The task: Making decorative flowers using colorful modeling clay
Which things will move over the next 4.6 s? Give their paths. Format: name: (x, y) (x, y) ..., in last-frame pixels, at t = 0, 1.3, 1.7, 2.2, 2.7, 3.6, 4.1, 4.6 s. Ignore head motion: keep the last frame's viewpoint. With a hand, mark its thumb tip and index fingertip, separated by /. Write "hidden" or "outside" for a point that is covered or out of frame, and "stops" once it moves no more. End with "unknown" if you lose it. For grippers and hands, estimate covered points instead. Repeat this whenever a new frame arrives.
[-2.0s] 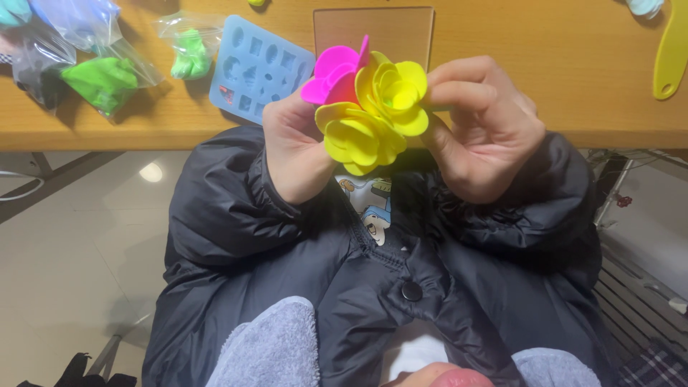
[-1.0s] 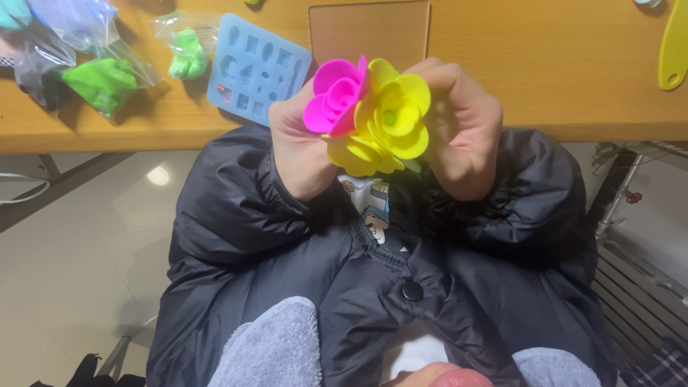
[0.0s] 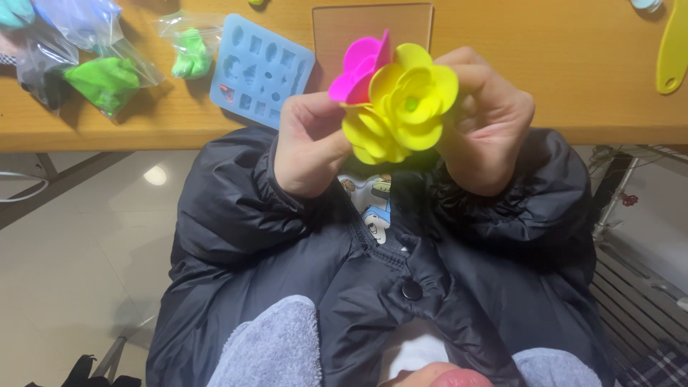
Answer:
bouquet of yellow and pink clay flowers: (391, 99) (376, 85) (372, 75) (370, 81) (372, 86) (394, 110) (389, 116) (394, 105)
left hand: (369, 134)/(379, 103) (373, 116)/(377, 75) (369, 104)/(369, 60) (384, 119)/(375, 69) (391, 126)/(379, 95) (397, 145)/(386, 116) (394, 143)/(388, 94) (388, 126)/(391, 79)
right hand: (455, 98)/(422, 90) (422, 103)/(407, 78) (389, 119)/(401, 93) (398, 116)/(398, 94) (396, 118)/(405, 94) (436, 115)/(425, 100) (429, 121)/(425, 89) (440, 91)/(428, 79)

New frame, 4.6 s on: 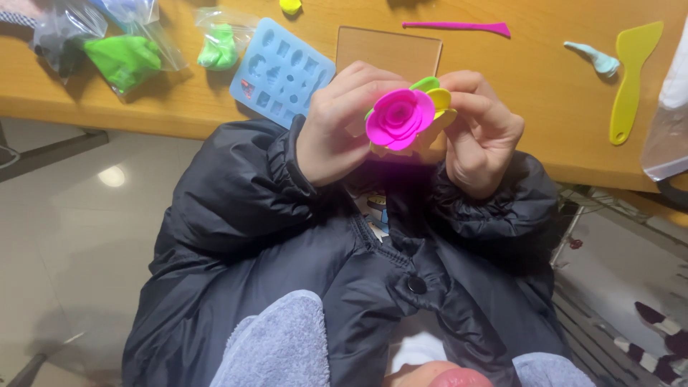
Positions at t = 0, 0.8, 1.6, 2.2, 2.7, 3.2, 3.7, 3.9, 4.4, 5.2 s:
bouquet of yellow and pink clay flowers: (409, 118) (399, 90) (396, 79) (393, 87) (407, 90) (412, 80) (410, 81) (409, 82) (407, 81) (396, 87)
left hand: (407, 134)/(411, 94) (405, 111)/(402, 63) (403, 96)/(390, 63) (414, 115)/(400, 81) (406, 116)/(404, 76) (412, 119)/(412, 82) (408, 113)/(410, 86) (410, 111)/(408, 70) (399, 106)/(401, 73) (406, 117)/(395, 95)
right hand: (447, 113)/(440, 100) (437, 115)/(454, 94) (388, 171)/(385, 133) (407, 127)/(431, 96) (416, 121)/(433, 102) (428, 111)/(428, 94) (434, 109)/(429, 101) (425, 113)/(426, 93) (424, 89)/(424, 92) (438, 97)/(443, 97)

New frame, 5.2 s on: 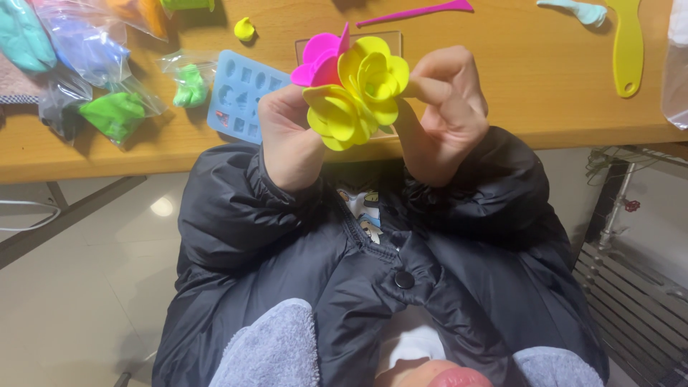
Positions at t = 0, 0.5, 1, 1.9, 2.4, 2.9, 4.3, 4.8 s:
bouquet of yellow and pink clay flowers: (350, 87) (344, 81) (343, 79) (359, 81) (366, 83) (351, 83) (363, 81) (356, 90)
left hand: (368, 115)/(354, 95) (358, 107)/(349, 91) (355, 106)/(350, 88) (366, 117)/(361, 83) (357, 104)/(359, 73) (368, 114)/(358, 85) (366, 111)/(368, 85) (369, 114)/(362, 85)
right hand: (392, 90)/(398, 88) (373, 105)/(381, 79) (396, 106)/(388, 75) (391, 101)/(379, 73) (379, 94)/(376, 80) (373, 107)/(367, 87) (381, 103)/(402, 54) (346, 107)/(361, 93)

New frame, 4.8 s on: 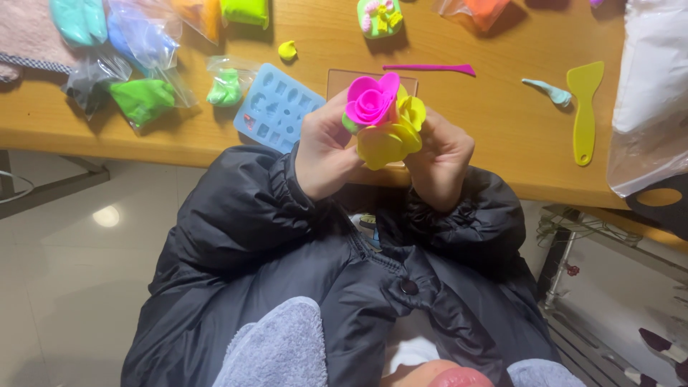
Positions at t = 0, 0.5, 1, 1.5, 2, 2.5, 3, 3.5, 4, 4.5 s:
bouquet of yellow and pink clay flowers: (385, 120) (386, 125) (382, 121) (378, 120) (379, 119) (373, 116) (369, 113) (368, 111) (374, 112) (418, 118)
left hand: (397, 141)/(394, 117) (395, 143)/(391, 120) (398, 136)/(388, 118) (395, 140)/(382, 117) (398, 137)/(386, 112) (391, 134)/(381, 107) (380, 127)/(375, 103) (384, 127)/(375, 101) (394, 128)/(383, 106) (390, 143)/(405, 103)
right hand: (371, 134)/(385, 125) (383, 133)/(397, 138) (394, 133)/(402, 130) (394, 134)/(400, 140) (385, 129)/(393, 138) (378, 132)/(387, 136) (381, 136)/(393, 143) (382, 130)/(387, 132) (383, 135)/(394, 116) (393, 145)/(404, 134)

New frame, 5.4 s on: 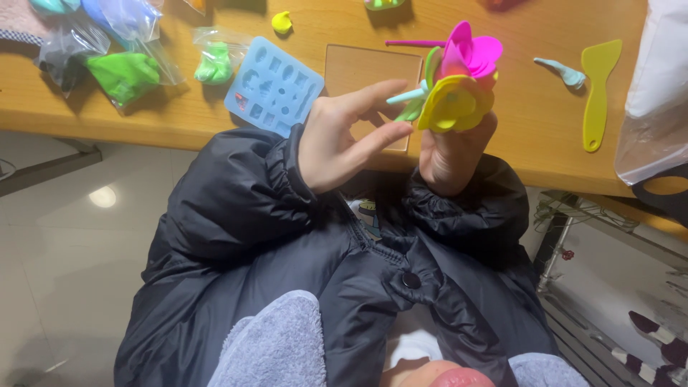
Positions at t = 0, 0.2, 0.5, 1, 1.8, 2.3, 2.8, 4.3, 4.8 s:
bouquet of yellow and pink clay flowers: (451, 84) (449, 83) (453, 84) (441, 99) (413, 114) (422, 100) (427, 87) (387, 103) (390, 92)
left hand: (411, 130)/(409, 86) (406, 120)/(410, 108) (406, 119)/(411, 104) (396, 114)/(408, 96) (393, 121)/(395, 107) (387, 102)/(390, 68) (398, 141)/(374, 64) (393, 129)/(391, 108) (377, 104)/(373, 94)
right hand: (430, 108)/(456, 68) (421, 108)/(448, 88) (413, 99)/(448, 84) (407, 112)/(433, 104) (387, 121)/(408, 110) (405, 109)/(425, 105) (422, 97)/(428, 107) (398, 121)/(391, 90) (404, 121)/(390, 110)

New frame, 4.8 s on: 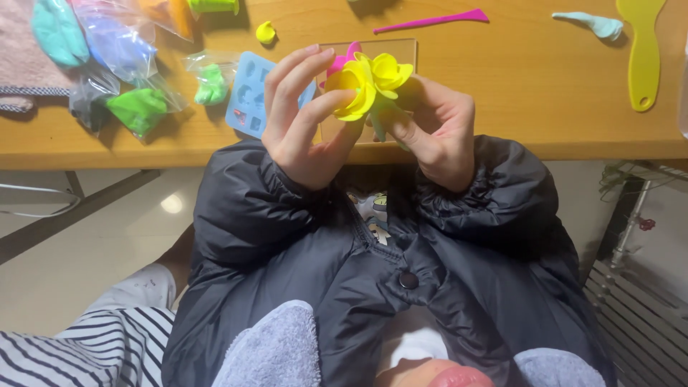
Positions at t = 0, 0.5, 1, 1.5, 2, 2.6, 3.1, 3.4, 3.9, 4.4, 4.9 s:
bouquet of yellow and pink clay flowers: (368, 86) (367, 89) (378, 76) (357, 106) (357, 105) (355, 103) (395, 75) (385, 80) (381, 84) (381, 78) (381, 73)
left hand: (357, 99)/(348, 92) (356, 100)/(353, 98) (324, 109)/(306, 64) (274, 64)/(363, 39) (280, 66)/(348, 37) (287, 67)/(359, 41) (378, 128)/(331, 46) (378, 111)/(351, 61) (380, 116)/(351, 67) (373, 120)/(340, 64) (307, 64)/(375, 45)
right hand: (384, 114)/(373, 103) (381, 115)/(373, 103) (404, 99)/(389, 84) (386, 102)/(381, 79) (366, 116)/(375, 87) (360, 126)/(373, 95) (414, 98)/(411, 81) (408, 100)/(406, 84) (398, 107)/(396, 96) (407, 102)/(404, 87) (389, 91)/(392, 79)

